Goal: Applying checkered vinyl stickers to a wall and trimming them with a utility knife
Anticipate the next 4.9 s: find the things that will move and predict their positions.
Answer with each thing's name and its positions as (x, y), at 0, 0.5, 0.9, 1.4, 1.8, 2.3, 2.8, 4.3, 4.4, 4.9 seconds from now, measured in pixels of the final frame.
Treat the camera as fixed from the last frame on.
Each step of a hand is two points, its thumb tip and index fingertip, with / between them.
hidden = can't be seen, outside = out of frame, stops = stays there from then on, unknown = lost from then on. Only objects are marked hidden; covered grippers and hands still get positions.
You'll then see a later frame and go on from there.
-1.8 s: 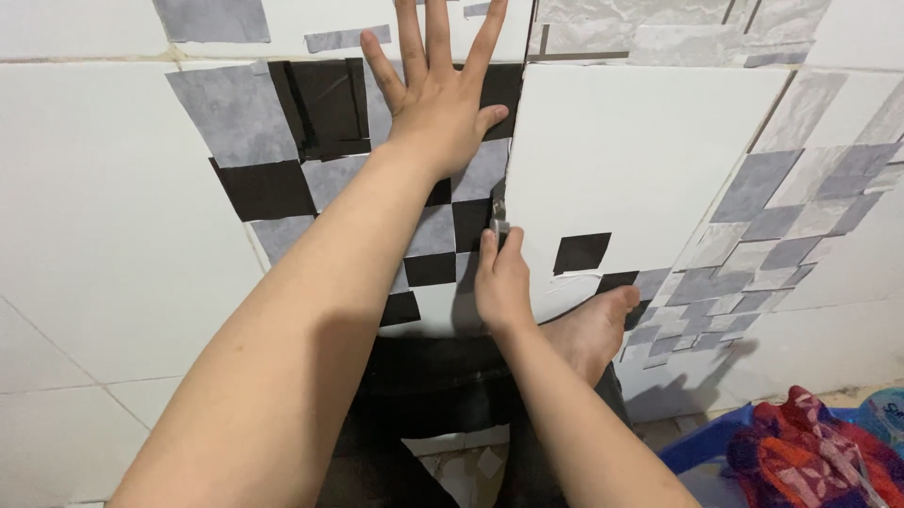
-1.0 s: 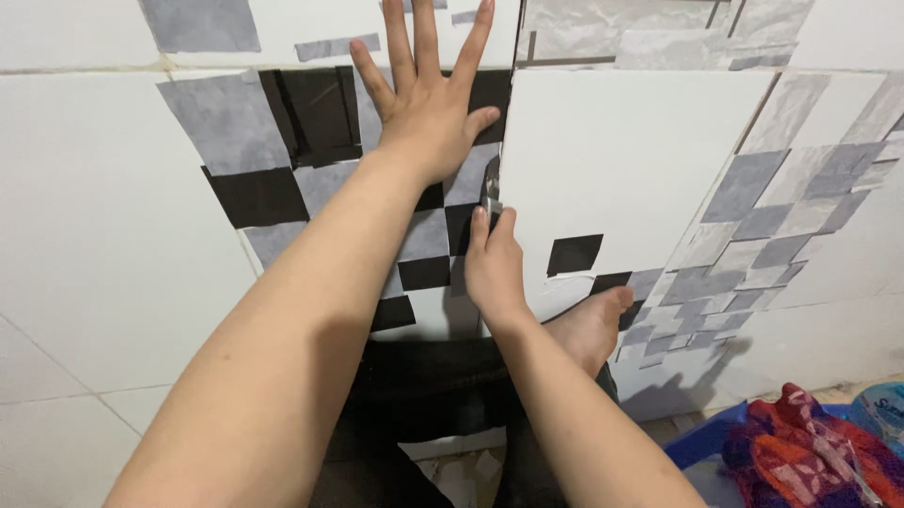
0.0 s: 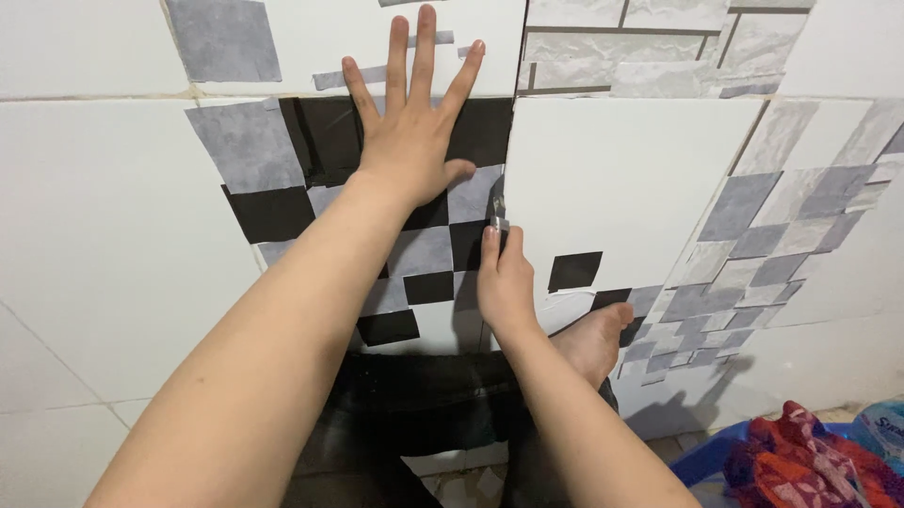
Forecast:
metal utility knife: (500, 224) (495, 226) (494, 212) (492, 224) (487, 250) (556, 412) (571, 412) stops
left hand: (474, 174)/(480, 40) (470, 175)/(479, 42) (471, 177)/(476, 49) (472, 177)/(475, 51) (469, 179)/(475, 52) (481, 174)/(493, 179) (497, 178)/(489, 186) (501, 198)/(504, 189) (499, 198)/(503, 191) (500, 187)/(494, 192)
right hand: (492, 231)/(495, 248) (487, 233)/(490, 253) (483, 218)/(486, 234) (482, 227)/(485, 246) (477, 256)/(475, 265) (561, 393)/(535, 404) (580, 398)/(553, 402) stops

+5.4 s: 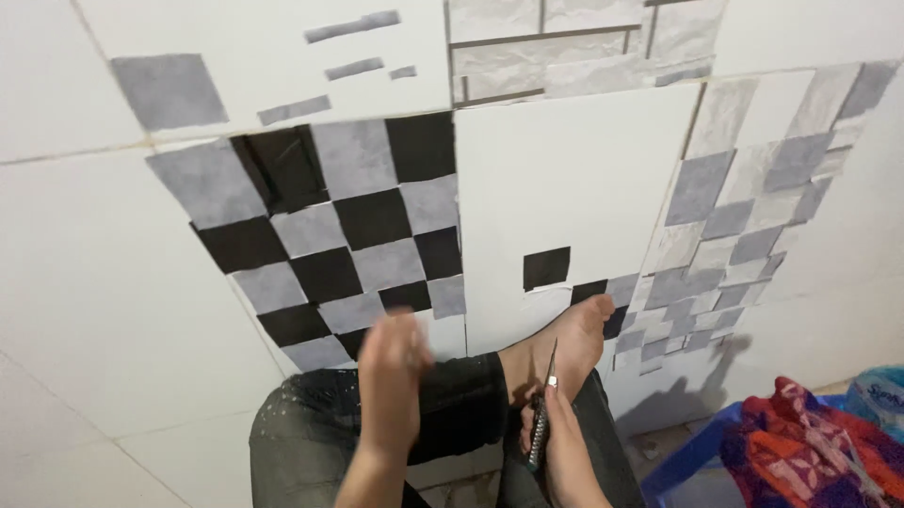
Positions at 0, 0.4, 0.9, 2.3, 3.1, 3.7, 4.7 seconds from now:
metal utility knife: (545, 404) (497, 246) (462, 211) (483, 200) (497, 211) (495, 199) (450, 239)
left hand: (405, 330)/(416, 321) (399, 393)/(415, 402) (385, 391)/(412, 412) (370, 395)/(411, 413) (415, 189)/(376, 125) (433, 193)/(389, 101) (434, 185)/(392, 100)
right hand: (543, 384)/(529, 408) (471, 251)/(475, 239) (446, 207)/(452, 213) (467, 211)/(469, 209) (465, 210)/(474, 217) (459, 197)/(472, 209) (454, 238)/(450, 264)

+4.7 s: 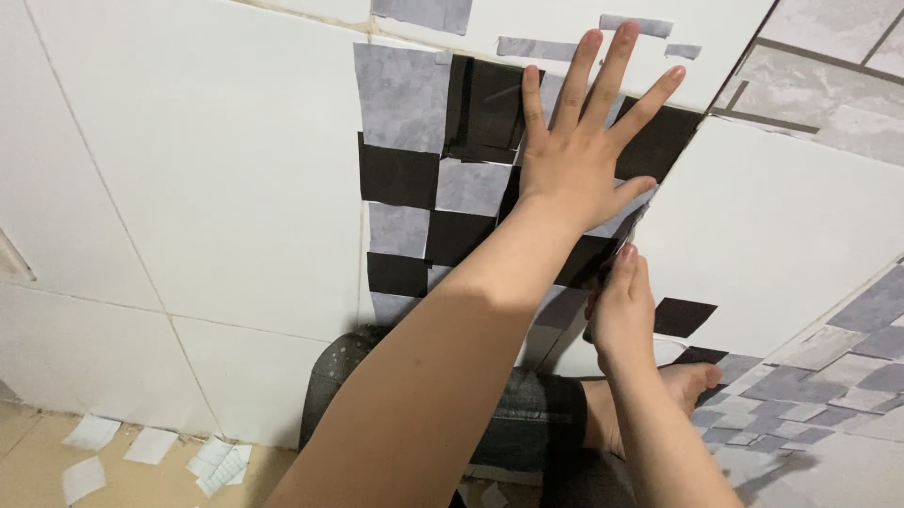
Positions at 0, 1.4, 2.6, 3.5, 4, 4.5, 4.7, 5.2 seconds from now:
metal utility knife: (621, 250) (576, 303) (593, 273) (607, 261) stops
right hand: (631, 251)/(606, 276) (598, 263)/(583, 292) (617, 235)/(602, 271) (598, 270)/(587, 291) (600, 263)/(589, 277) (600, 263)/(589, 274) (600, 264)/(591, 273) (604, 264)/(592, 282)

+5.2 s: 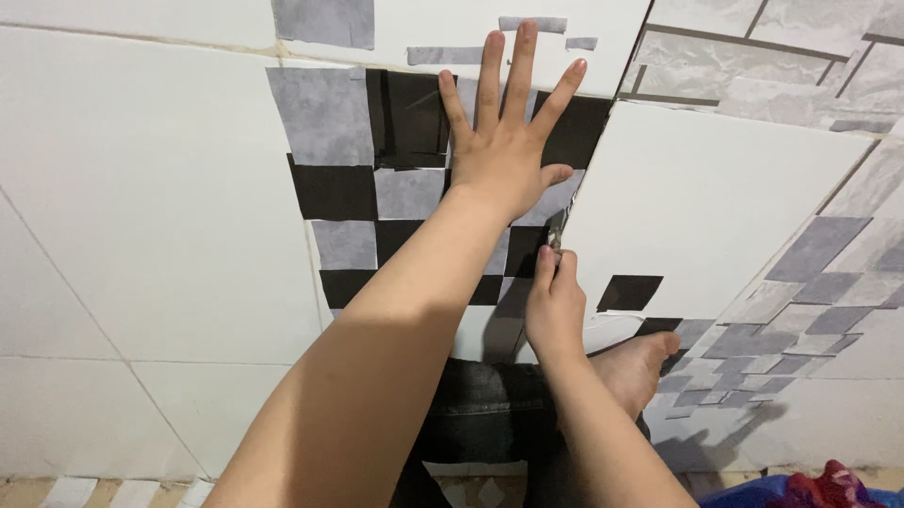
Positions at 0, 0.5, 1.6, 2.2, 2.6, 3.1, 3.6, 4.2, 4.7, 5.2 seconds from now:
metal utility knife: (555, 243) (565, 220) (552, 255) (567, 214) (549, 250) (553, 239) (565, 218) (529, 297) (546, 248) (560, 223)
right hand: (549, 251)/(543, 269) (557, 227)/(549, 250) (555, 262)/(534, 283) (567, 223)/(545, 255) (549, 259)/(532, 286) (557, 249)/(542, 277) (559, 228)/(549, 256) (548, 262)/(527, 281) (561, 227)/(542, 259) (555, 229)/(544, 250)

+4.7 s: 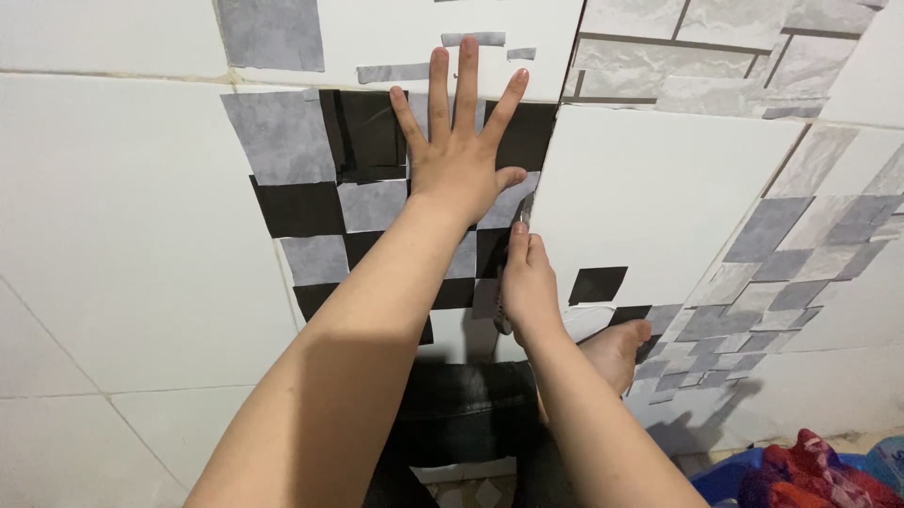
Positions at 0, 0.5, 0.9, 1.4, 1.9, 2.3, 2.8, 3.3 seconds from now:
metal utility knife: (511, 247) (524, 222) (504, 249) (517, 275) (530, 230) stops
right hand: (523, 226)/(509, 259) (518, 228)/(511, 250) (519, 222)/(498, 254) (516, 281)/(503, 310) (528, 240)/(527, 275) (515, 230)/(516, 252) (512, 226)/(508, 244) (513, 229)/(515, 247)

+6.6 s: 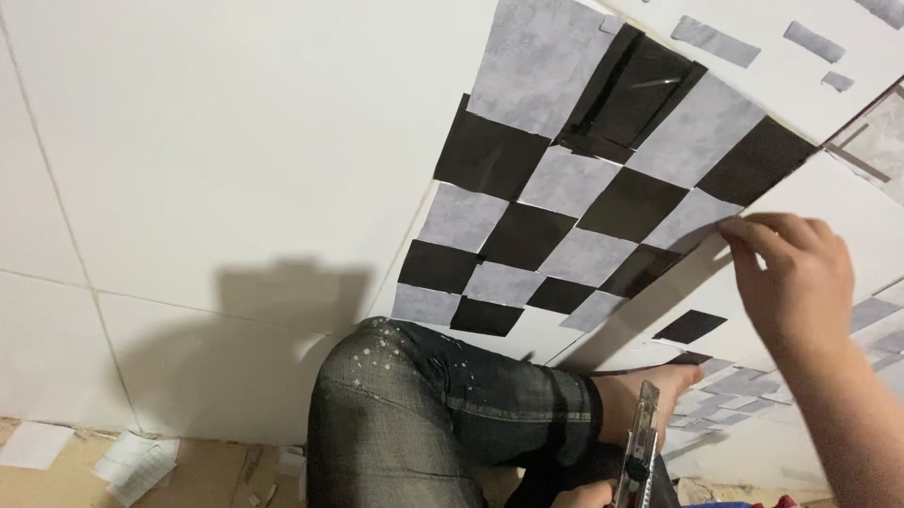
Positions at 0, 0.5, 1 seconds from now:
right hand: (736, 231)/(725, 226) (754, 239)/(727, 223) (747, 363)/(736, 371)

